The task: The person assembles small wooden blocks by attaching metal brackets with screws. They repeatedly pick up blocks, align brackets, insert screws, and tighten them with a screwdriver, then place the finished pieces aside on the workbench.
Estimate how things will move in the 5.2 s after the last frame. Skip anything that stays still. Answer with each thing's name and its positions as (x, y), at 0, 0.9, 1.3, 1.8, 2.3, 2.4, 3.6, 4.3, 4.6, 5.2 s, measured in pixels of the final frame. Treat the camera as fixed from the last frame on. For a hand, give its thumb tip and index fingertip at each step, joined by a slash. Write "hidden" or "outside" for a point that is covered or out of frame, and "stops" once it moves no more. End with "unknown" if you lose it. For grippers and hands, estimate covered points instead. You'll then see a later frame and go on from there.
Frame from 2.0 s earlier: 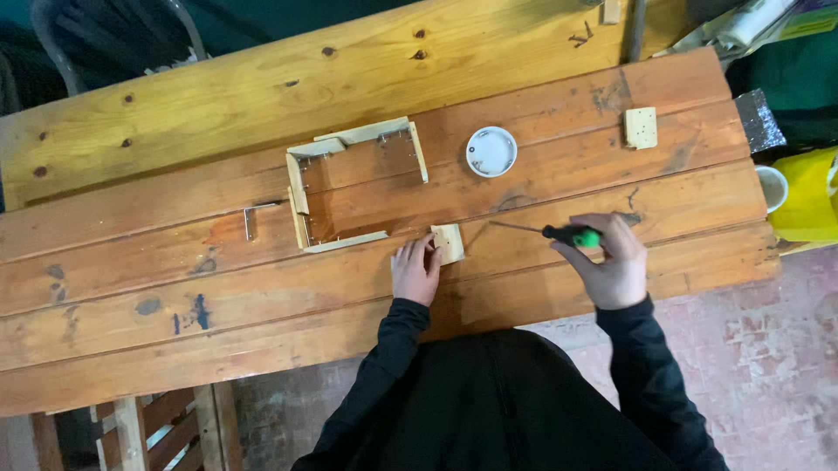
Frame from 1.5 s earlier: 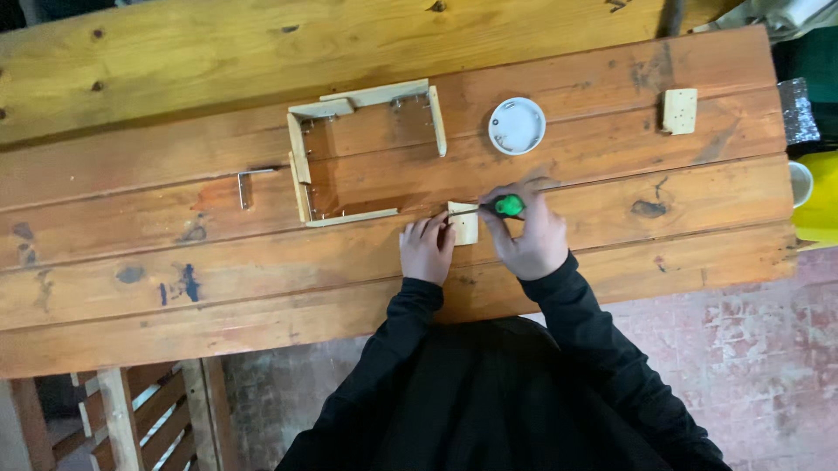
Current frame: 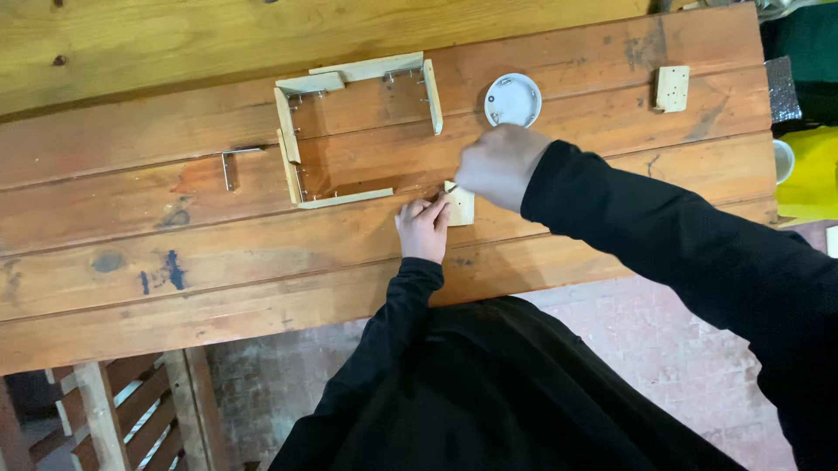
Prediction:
screwdriver with black and green handle: (458, 184) hidden hidden hidden hidden hidden (564, 196) (573, 198) stops
small wooden corner block with bracket: (460, 205) (460, 213) (461, 213) (462, 210) (459, 218) (460, 209) (466, 206) (494, 221) (523, 263) (533, 252)
left hand: (449, 207)/(447, 199) (449, 206)/(448, 199) (448, 205)/(446, 199) (449, 206)/(449, 195) (443, 210)/(443, 207) (449, 206)/(447, 202) (453, 206)/(450, 195) (508, 253)/(482, 196) (542, 305)/(514, 232) (504, 278)/(497, 220)
right hand: (475, 169)/(497, 181) (472, 166)/(484, 193) (472, 171)/(486, 194) (475, 179)/(483, 193) (468, 167)/(478, 191) (467, 166)/(477, 190) (576, 213)/(585, 203) (504, 225)/(514, 197) (543, 276)/(547, 242) (557, 268)/(560, 280)

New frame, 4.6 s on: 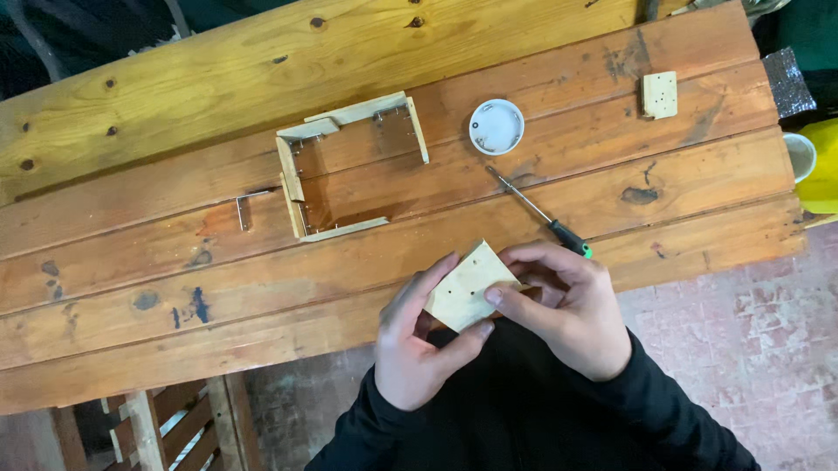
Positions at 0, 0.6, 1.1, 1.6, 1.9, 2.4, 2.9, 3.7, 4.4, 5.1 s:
small wooden corner block with bracket: (470, 287) (475, 283) (483, 296) (464, 312) (466, 323) (461, 314) (461, 313) (463, 300) (478, 285) (474, 285)
left hand: (490, 326)/(458, 258) (454, 302)/(440, 247) (464, 299)/(445, 263) (477, 300)/(459, 278) (465, 302)/(459, 289) (465, 295)/(459, 281) (469, 292)/(452, 281) (474, 286)/(470, 263) (476, 286)/(480, 261) (484, 281)/(467, 251)
right hand: (491, 298)/(496, 265) (493, 290)/(495, 302) (513, 276)/(502, 285) (478, 315)/(492, 305) (489, 322)/(493, 308) (481, 312)/(489, 294) (478, 315)/(486, 298) (487, 273)/(489, 270) (494, 261)/(495, 264) (594, 209)/(592, 230)

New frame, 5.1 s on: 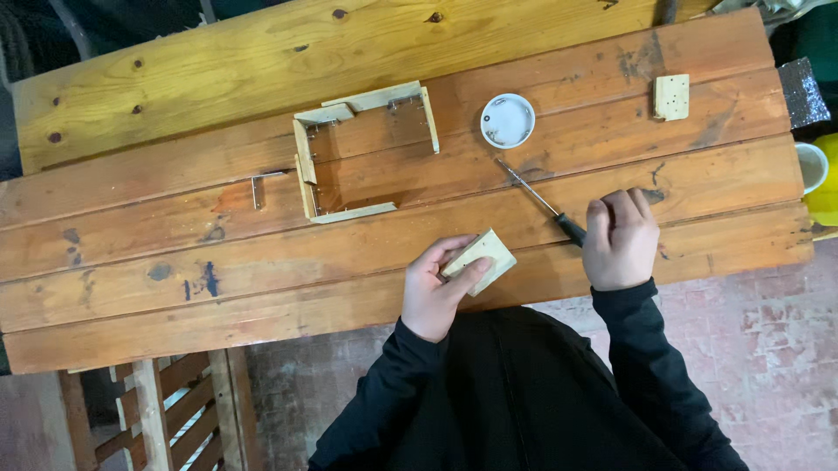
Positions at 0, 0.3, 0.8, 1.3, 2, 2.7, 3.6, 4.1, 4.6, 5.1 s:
screwdriver with black and green handle: (551, 209) (551, 209) (551, 209) (551, 209) (551, 209) (551, 209) (551, 209) (551, 209) (553, 223) (528, 184)
small wooden corner block with bracket: (481, 262) (466, 239) (486, 240) (490, 225) (675, 94) (670, 101) stops
long wooden plank with bracket and short end block: (385, 96) (385, 96) (385, 96) (385, 96) (385, 96) (387, 98) (475, 225) (458, 224) (455, 230) (456, 232)
left hand: (490, 263)/(475, 234) (471, 234)/(458, 217) (489, 236)/(473, 220) (486, 231)/(472, 225) (501, 254)/(496, 254) (382, 109)/(385, 81) (476, 230)/(466, 199) (461, 238)/(438, 211) (463, 221)/(459, 214) (463, 219)/(459, 216)
right hand: (602, 201)/(599, 222) (541, 236)/(546, 214) (495, 252)/(498, 239) (481, 256)/(506, 219) (656, 114)/(694, 103) (447, 142)/(442, 132) (496, 180)/(501, 175) (462, 183)/(471, 176) (569, 245)/(575, 230) (523, 183)/(532, 164)

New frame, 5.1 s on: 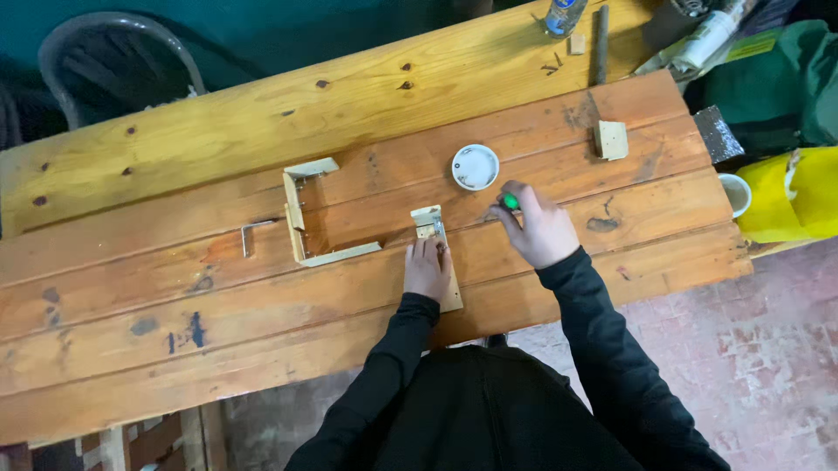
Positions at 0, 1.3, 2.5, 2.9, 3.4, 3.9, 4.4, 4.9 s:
right hand: (496, 210)/(502, 192) (447, 229)/(464, 231) (431, 258)/(427, 256) (441, 256)/(435, 244) (441, 247)/(439, 244) (455, 253)/(435, 245) (451, 256)/(437, 244) (445, 249)/(433, 244)

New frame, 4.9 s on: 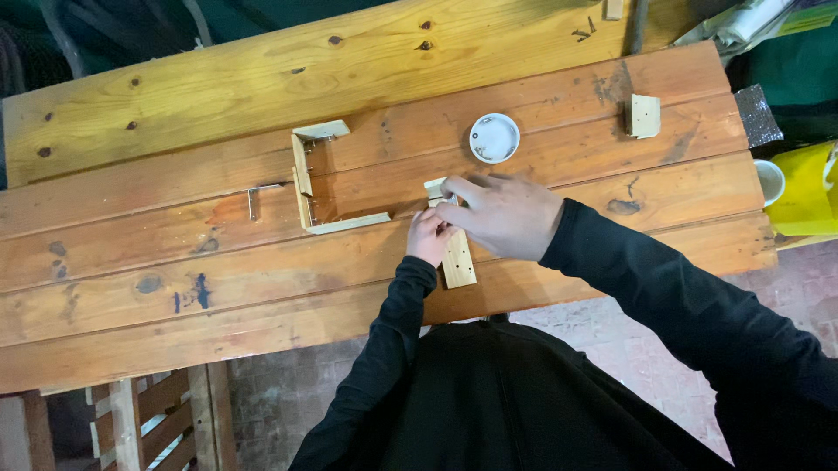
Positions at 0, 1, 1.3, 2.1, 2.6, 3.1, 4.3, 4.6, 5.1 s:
screwdriver with black and green handle: hidden hidden (571, 189) (543, 198) (543, 198) (556, 197) (486, 195) (482, 194) (474, 187)
left hand: (459, 230)/(447, 228) (469, 222)/(457, 221) (472, 221)/(459, 220) (468, 223)/(454, 215) (462, 216)/(458, 210) (457, 213)/(449, 202) stops
right hand: (463, 220)/(450, 214) (482, 222)/(485, 211) (577, 205)/(580, 189) (462, 211)/(466, 211) (530, 199)/(548, 181) (555, 212)/(567, 191) (486, 193)/(495, 182) (477, 190)/(489, 178) (473, 173)/(506, 184)

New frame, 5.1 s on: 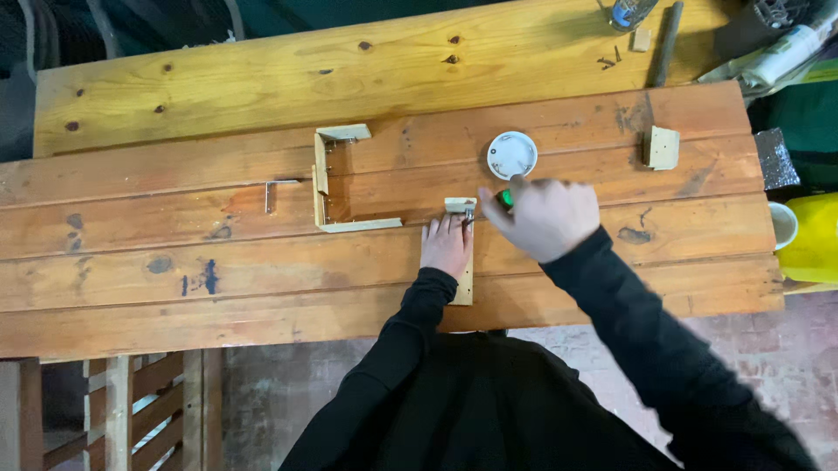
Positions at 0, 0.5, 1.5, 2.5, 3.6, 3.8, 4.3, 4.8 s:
screwdriver with black and green handle: (496, 205) hidden hidden hidden (548, 242) (555, 250) stops
left hand: (468, 229)/(463, 219) (469, 229)/(461, 219) (468, 228)/(462, 219) (470, 228)/(465, 221) (465, 227)/(465, 221) (466, 236)/(460, 225) (452, 228)/(443, 216) (434, 238)/(434, 228)
right hand: (492, 190)/(524, 204) (496, 201)/(496, 205) (481, 215)/(473, 198) (497, 229)/(482, 218) (550, 254)/(557, 241) (481, 239)/(483, 231) (483, 240)/(483, 237) (495, 259)/(493, 255)

